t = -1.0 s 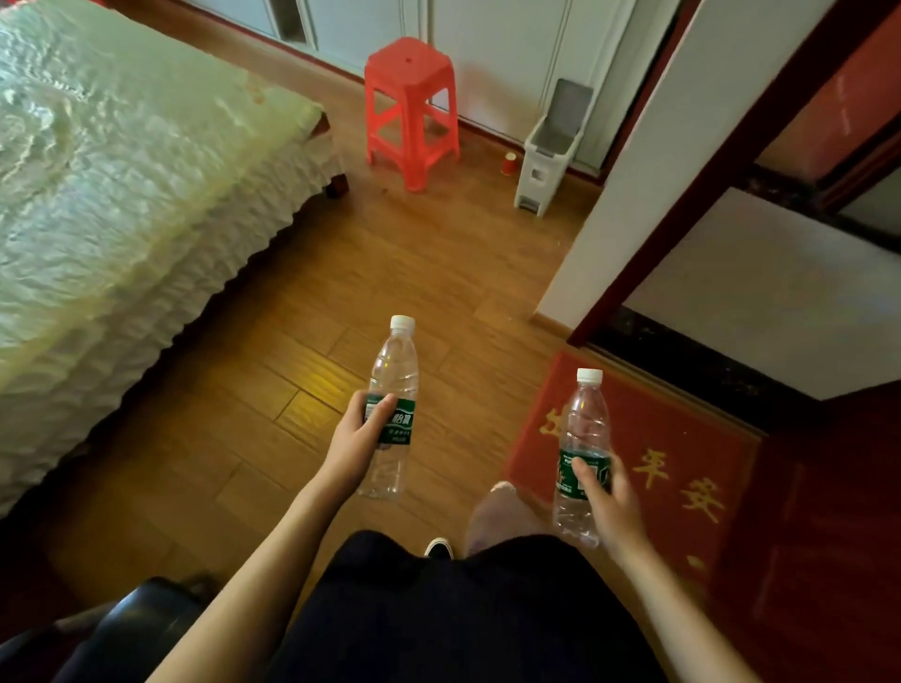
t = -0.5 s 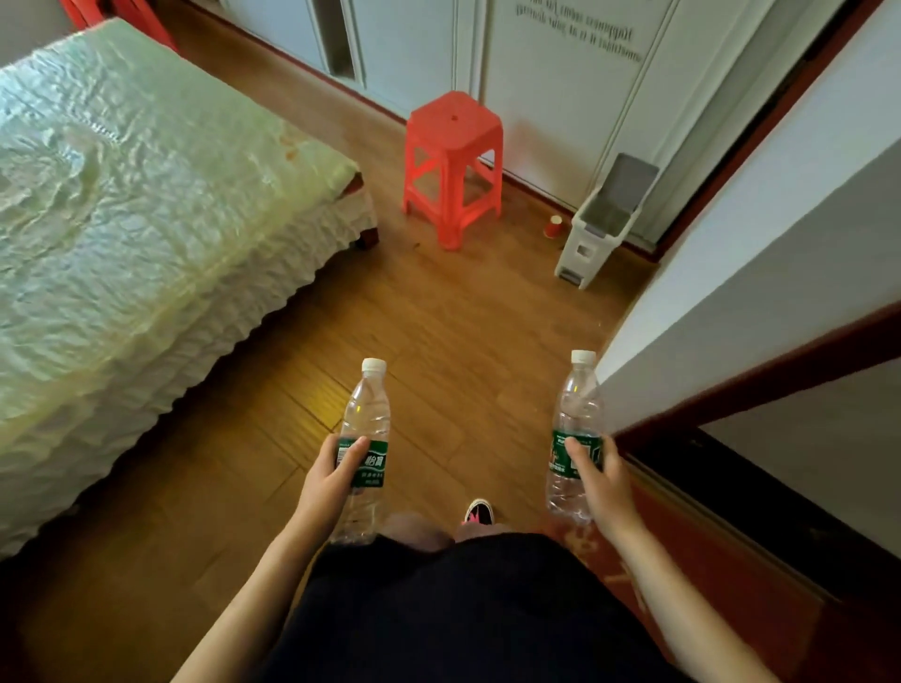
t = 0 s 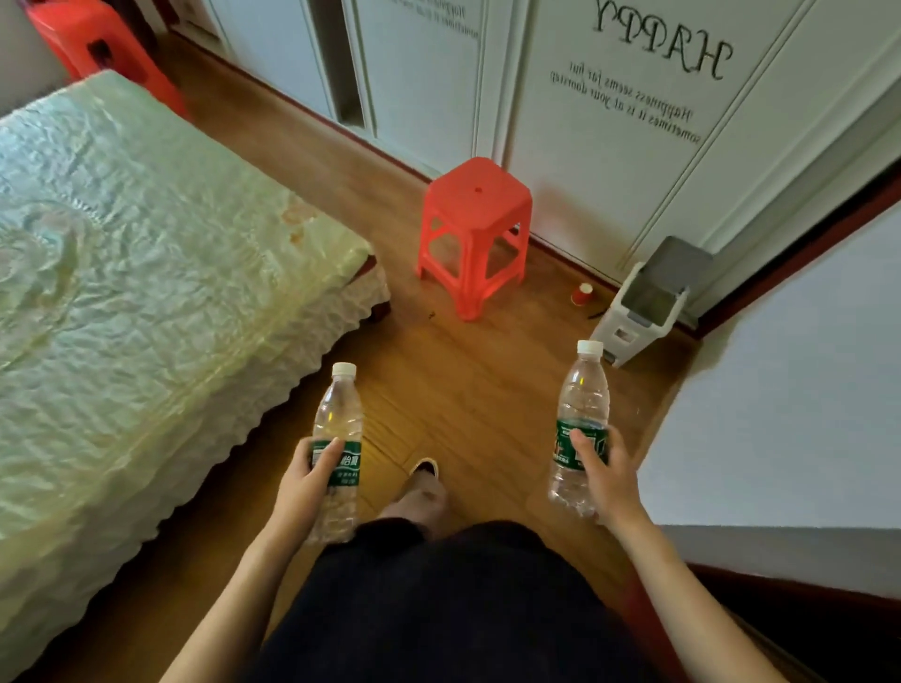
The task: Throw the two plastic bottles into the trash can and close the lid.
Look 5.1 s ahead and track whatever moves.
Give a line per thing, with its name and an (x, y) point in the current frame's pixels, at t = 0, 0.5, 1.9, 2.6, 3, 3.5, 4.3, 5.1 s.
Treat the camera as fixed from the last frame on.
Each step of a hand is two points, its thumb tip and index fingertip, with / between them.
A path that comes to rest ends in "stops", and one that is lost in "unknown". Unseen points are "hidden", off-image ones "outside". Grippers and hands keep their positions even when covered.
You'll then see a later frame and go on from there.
clear plastic bottle with green label: (336, 453) (452, 234) (677, 119) (651, 281) (650, 301) (664, 293) stops
clear plastic bottle with green label: (581, 430) (618, 308) (769, 136) (720, 271) (713, 282) (709, 281) (651, 281) (651, 276)
left hand: (342, 439)/(342, 438) (459, 226)/(458, 233) (686, 117)/(678, 125) (657, 280)/(648, 283) (660, 296)/(643, 303) (662, 297)/(656, 296) (632, 280)/(625, 285) (631, 280)/(624, 286)
right hand: (573, 431)/(579, 423) (615, 330)/(625, 337) (747, 176)/(750, 196) (700, 298)/(702, 302) (696, 309)/(699, 314) (691, 306)/(693, 313) (638, 289)/(641, 309) (650, 295)/(650, 302)

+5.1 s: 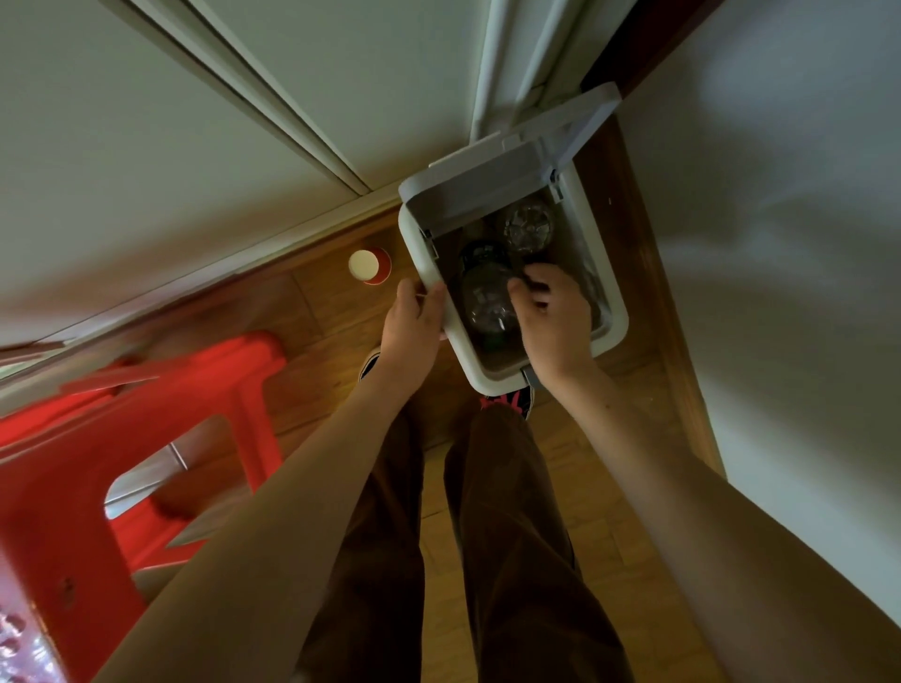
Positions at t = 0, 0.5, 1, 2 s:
clear plastic bottle with green label: (487, 289) (491, 270) hidden hidden
left hand: (439, 285)/(438, 295) (394, 152)/(442, 157) (497, 305)/(494, 262) (498, 334)/(494, 283)
right hand: (516, 280)/(521, 269) (610, 281)/(615, 252) (627, 299)/(617, 270) (596, 293)/(605, 270)

